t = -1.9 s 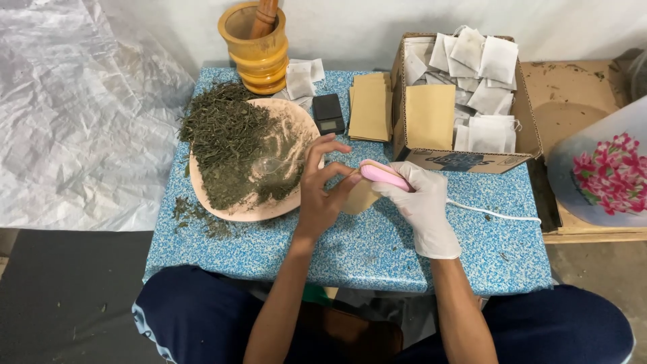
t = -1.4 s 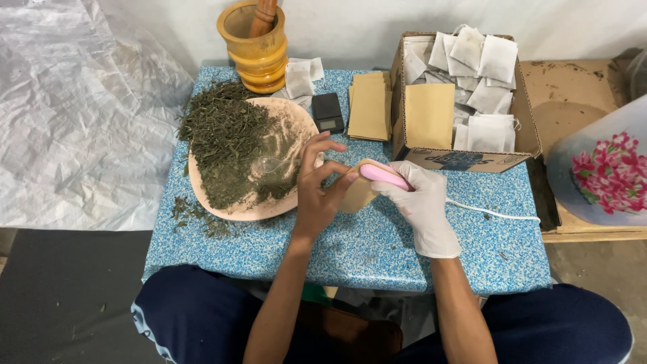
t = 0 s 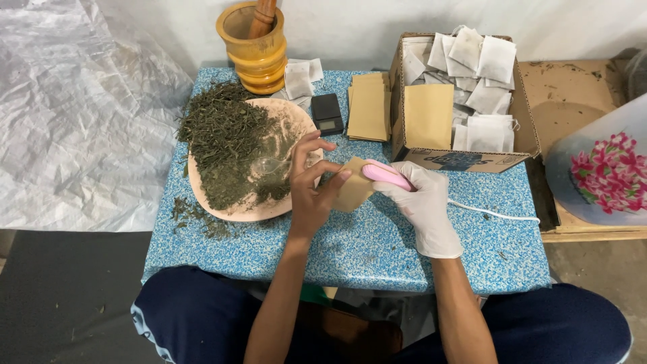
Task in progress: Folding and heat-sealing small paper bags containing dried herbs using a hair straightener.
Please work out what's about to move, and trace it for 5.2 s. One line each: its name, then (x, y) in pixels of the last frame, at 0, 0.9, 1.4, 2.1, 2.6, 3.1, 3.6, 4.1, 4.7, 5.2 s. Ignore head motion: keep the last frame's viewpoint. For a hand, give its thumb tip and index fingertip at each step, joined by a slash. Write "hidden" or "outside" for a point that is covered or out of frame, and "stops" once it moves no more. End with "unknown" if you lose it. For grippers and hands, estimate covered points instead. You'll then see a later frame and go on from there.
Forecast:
pink mini hair straightener: (389, 176) (390, 175) (390, 175) (383, 175) (366, 199) (379, 200) stops
brown paper pouch: (352, 185) (348, 184) (343, 182) (298, 165) (307, 162) (334, 169) (387, 144) (455, 100) (433, 106) (432, 107)
left hand: (349, 169)/(345, 176) (341, 167)/(338, 173) (334, 164)/(331, 169) (285, 154)/(286, 160) (292, 151)/(298, 160) (316, 161)/(307, 156) (363, 138)/(373, 130) (425, 119)/(431, 88) (415, 118)/(415, 96) (429, 125)/(430, 106)
right hand: (369, 182)/(383, 170) (370, 182)/(383, 170) (371, 181)/(384, 170) (365, 188)/(379, 177) (347, 227)/(351, 182) (372, 191)/(377, 179) (432, 170)/(418, 158) (473, 109)/(462, 103) (444, 117)/(441, 111) (437, 125)/(433, 101)

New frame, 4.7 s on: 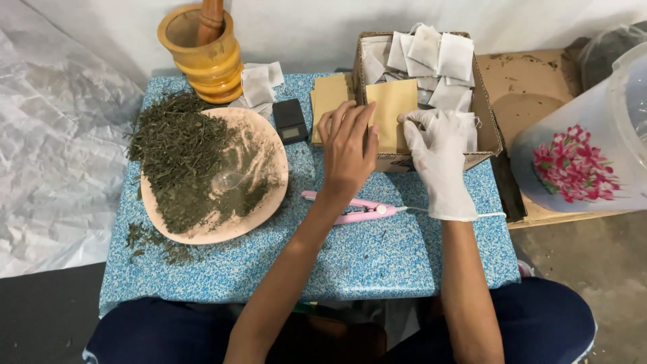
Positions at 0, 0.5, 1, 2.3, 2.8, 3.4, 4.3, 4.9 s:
white tea bag with string: (460, 130) (460, 130) (460, 130) (454, 130) (452, 125) (451, 126) (393, 143) (346, 166)
left hand: (375, 126)/(374, 104) (389, 133)/(390, 112) (392, 134)/(384, 127) (451, 128)/(451, 119) (453, 134)/(447, 120) (452, 139)/(440, 122) (416, 137)/(414, 128) (331, 164)/(331, 163)
right hand: (405, 123)/(401, 117) (398, 132)/(392, 107) (389, 138)/(384, 126) (485, 120)/(470, 118) (482, 116)/(469, 126) (481, 113)/(471, 124) (416, 141)/(426, 123) (348, 160)/(349, 158)

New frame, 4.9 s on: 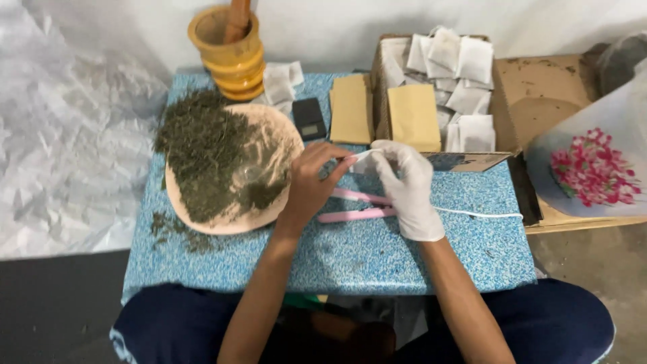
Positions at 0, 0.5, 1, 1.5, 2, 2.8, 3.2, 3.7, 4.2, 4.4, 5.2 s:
pink mini hair straightener: (359, 206) (359, 206) (359, 206) (359, 206) (359, 206) (359, 206) (350, 206) (350, 199) (365, 165) (379, 158) (379, 156)
white tea bag with string: (365, 162) (353, 153) (356, 163) (357, 160) (360, 161) (331, 135) (332, 137) (332, 136) (313, 128) (315, 130) (345, 162)
left hand: (355, 157)/(354, 156) (336, 146)/(336, 145) (367, 171)/(364, 168) (345, 163)/(358, 157) (346, 154)/(344, 156) (323, 142)/(322, 146) (323, 141)/(322, 146) (323, 141)/(322, 148) (307, 138)/(306, 143) (307, 138)/(307, 142) (335, 157)/(339, 161)
right hand: (370, 155)/(371, 152) (404, 142)/(395, 141) (362, 163)/(361, 161) (366, 157)/(362, 157) (376, 153)/(375, 138) (330, 208)/(337, 175) (336, 234)/(344, 193) (334, 220)/(348, 192) (346, 185)/(356, 149) (355, 177)/(375, 134) (355, 174)/(370, 139)

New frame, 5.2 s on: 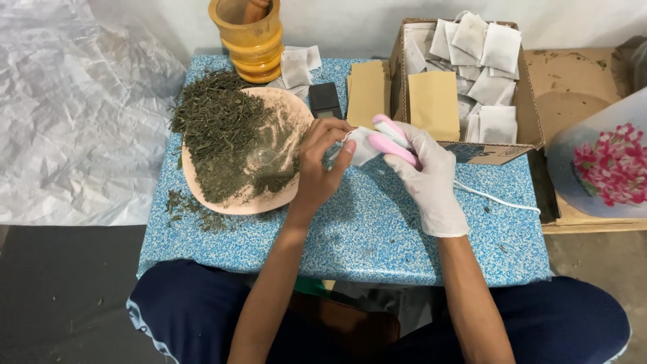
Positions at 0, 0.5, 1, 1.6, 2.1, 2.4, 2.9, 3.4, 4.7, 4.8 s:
pink mini hair straightener: (396, 143) (385, 147) (382, 147) (376, 152) (374, 150) (374, 152) (380, 149) stops
white tea bag with string: (362, 146) (368, 154) (365, 154) (356, 157) (354, 157) (355, 157) (359, 154) stops
left hand: (352, 141)/(356, 145) (358, 144)/(359, 148) (359, 149)/(359, 143) (372, 156)/(368, 140) (368, 155)/(364, 140) (369, 156)/(364, 144) (346, 140)/(355, 137) (354, 141)/(352, 142) (350, 139)/(348, 145) (349, 139)/(348, 144)
right hand: (371, 158)/(389, 124) (366, 164)/(378, 134) (371, 164)/(380, 139) (365, 166)/(373, 144) (366, 164)/(381, 150) (367, 164)/(382, 152) (369, 162)/(385, 151) stops

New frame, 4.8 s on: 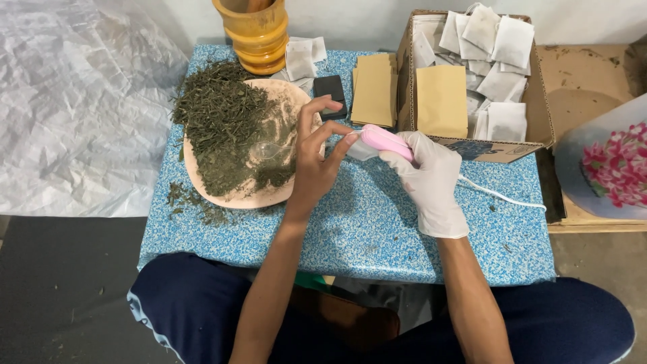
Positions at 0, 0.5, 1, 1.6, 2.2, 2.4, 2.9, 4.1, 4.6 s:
pink mini hair straightener: (387, 143) (389, 142) (389, 143) (389, 143) (389, 143) (390, 144) (391, 144) (405, 137) (390, 141)
white tea bag with string: (363, 148) (361, 145) (363, 144) (362, 146) (358, 142) (355, 141) (349, 138) (340, 134) (362, 147)
left hand: (354, 134)/(353, 139) (352, 133)/(350, 138) (356, 139)/(357, 137) (362, 141)/(360, 146) (356, 136)/(359, 141) (353, 134)/(356, 138) (344, 132)/(344, 135) (332, 129)/(335, 141) (360, 142)/(352, 140)
right hand: (376, 154)/(393, 144) (377, 154)/(394, 144) (380, 155)/(395, 145) (378, 153)/(393, 146) (380, 155)/(395, 146) (380, 155)/(395, 145) (380, 156)/(397, 145) (389, 154)/(404, 133) (379, 159)/(395, 129)

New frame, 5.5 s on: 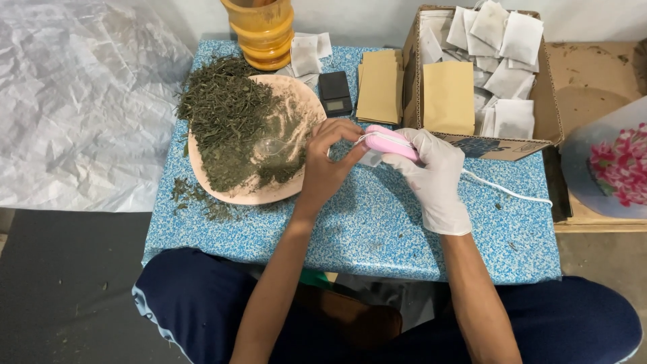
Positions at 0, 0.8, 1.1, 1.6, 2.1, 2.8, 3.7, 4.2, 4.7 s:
white tea bag with string: (373, 153) (368, 156) (367, 155) (364, 151) (361, 150) (356, 149) (348, 145) (350, 145) (372, 156)
left hand: (370, 142)/(363, 143) (374, 154)/(372, 149) (376, 152)/(369, 152) (373, 148)/(358, 155) (370, 147)/(358, 154) (363, 143)/(355, 149) (349, 139)/(345, 144) (349, 144)/(345, 147) (374, 155)/(369, 156)
right hand: (375, 158)/(392, 138) (373, 163)/(388, 143) (374, 164)/(390, 144) (377, 164)/(392, 145) (379, 163)/(393, 144) (380, 160)/(396, 144) (382, 161)/(397, 143) (388, 157)/(404, 124) (374, 167)/(391, 136)

